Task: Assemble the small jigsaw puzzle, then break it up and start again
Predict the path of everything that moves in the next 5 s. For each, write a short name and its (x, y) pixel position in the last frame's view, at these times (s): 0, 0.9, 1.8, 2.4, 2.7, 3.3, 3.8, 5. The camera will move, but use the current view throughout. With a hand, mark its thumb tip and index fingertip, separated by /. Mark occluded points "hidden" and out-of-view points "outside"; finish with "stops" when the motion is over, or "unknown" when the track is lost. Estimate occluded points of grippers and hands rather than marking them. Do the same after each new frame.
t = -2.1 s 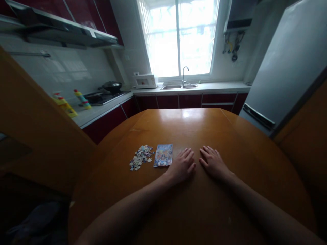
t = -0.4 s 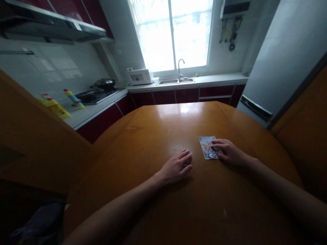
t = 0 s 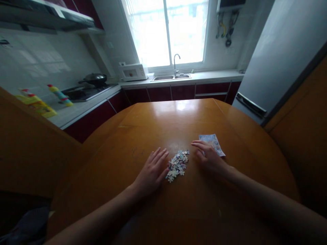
pile of jigsaw pieces: (178, 165) (182, 163) (176, 159) stops
left hand: (169, 168)/(170, 152) (184, 154)/(186, 146) (174, 156)/(176, 155) (173, 158)/(175, 154) (170, 151)/(172, 152) (174, 154)/(176, 152) (172, 153)/(172, 156) (173, 152)/(177, 149)
right hand: (197, 150)/(190, 146) (188, 147)/(184, 146) (184, 154)/(182, 153) (189, 146)/(187, 146) (190, 147)/(189, 150) (181, 155)/(180, 156) (182, 152)/(180, 155) (186, 146)/(185, 148)

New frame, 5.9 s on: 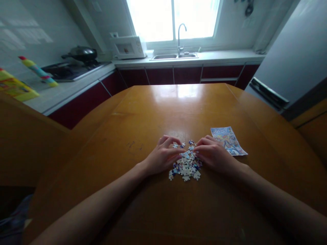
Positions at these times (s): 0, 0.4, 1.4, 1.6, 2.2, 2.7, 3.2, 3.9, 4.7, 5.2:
left hand: (181, 156)/(186, 151) (183, 165)/(184, 161) (177, 165)/(179, 165) (172, 159)/(172, 161) (166, 178)/(174, 175) (160, 176)/(161, 173) (171, 179)/(171, 176) (166, 176)/(166, 176) (179, 174)/(180, 173) (171, 170)/(170, 168)
right hand: (197, 153)/(192, 154) (196, 158)/(193, 158) (182, 170)/(181, 171) (181, 170)/(183, 172) (179, 177)/(180, 182) (178, 176)/(178, 181) (187, 166)/(183, 167) (194, 164)/(190, 167) (187, 179)/(188, 180) (191, 186)/(194, 188)

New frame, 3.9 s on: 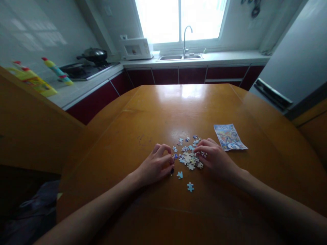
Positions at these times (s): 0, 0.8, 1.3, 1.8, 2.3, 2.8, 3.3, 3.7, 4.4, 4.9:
left hand: (172, 164)/(172, 164) (184, 162)/(185, 162) (177, 159)/(176, 157) (186, 163)/(188, 161) (171, 172)/(172, 173) (187, 174)/(186, 169) (185, 164)/(187, 164) (187, 160)/(188, 157) (165, 147)/(162, 152) (171, 158)/(174, 156)
right hand: (197, 154)/(194, 156) (191, 167)/(192, 169) (195, 172)/(197, 174) (190, 169)/(191, 170) (210, 182)/(211, 188) (201, 176)/(202, 179) (201, 170)/(200, 173) (193, 171)/(196, 176) (203, 158)/(200, 157) (216, 171)/(207, 165)

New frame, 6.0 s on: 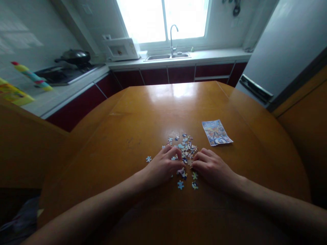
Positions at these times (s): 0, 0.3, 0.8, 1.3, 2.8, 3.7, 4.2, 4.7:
left hand: (181, 168)/(186, 168) (181, 168)/(186, 170) (179, 161)/(179, 163) (169, 180)/(172, 178) (156, 146)/(158, 147) (175, 154)/(178, 151) (182, 147)/(180, 148) (154, 147)/(156, 147)
right hand: (196, 166)/(195, 170) (208, 170)/(207, 176) (199, 164)/(196, 167) (192, 163)/(193, 168) (217, 157)/(219, 162) (197, 151)/(196, 155) (203, 142)/(199, 144) (208, 154)/(206, 156)

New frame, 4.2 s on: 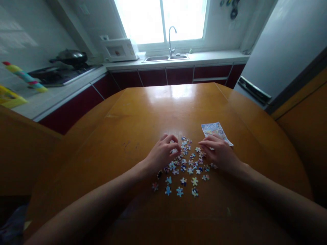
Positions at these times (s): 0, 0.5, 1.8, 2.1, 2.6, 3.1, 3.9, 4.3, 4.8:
left hand: (180, 151)/(179, 152) (151, 152)/(154, 151) (151, 156)/(153, 157) (153, 152)/(154, 149) (152, 150)/(154, 146) (151, 148)/(154, 144) (151, 147)/(154, 145) (158, 156)/(159, 154) (168, 182)/(173, 181)
right hand: (203, 146)/(198, 148) (207, 158)/(205, 160) (208, 154)/(205, 158) (205, 153)/(204, 156) (204, 154)/(202, 156) (213, 143)/(208, 140) (201, 147)/(199, 150) (203, 145)/(200, 143) (201, 146)/(199, 145)

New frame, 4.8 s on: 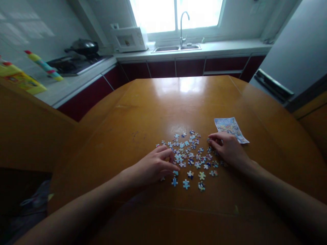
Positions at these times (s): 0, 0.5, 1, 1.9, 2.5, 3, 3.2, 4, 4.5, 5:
light turquoise jigsaw piece: (176, 173) (176, 169) (197, 122) (203, 119) stops
left hand: (175, 173)/(180, 172) (176, 169)/(175, 170) (198, 122)/(197, 121) (191, 118)/(192, 118) (191, 117)/(192, 118) (185, 119)/(186, 119) (183, 119)/(184, 120) stops
right hand: (211, 140)/(208, 140) (212, 137)/(209, 139) (217, 136)/(213, 137) (224, 133)/(219, 128) (227, 133)/(221, 132) (219, 140)/(213, 140) (219, 142)/(213, 142) (221, 141)/(214, 141) (223, 137)/(217, 136) (214, 139)/(207, 138)

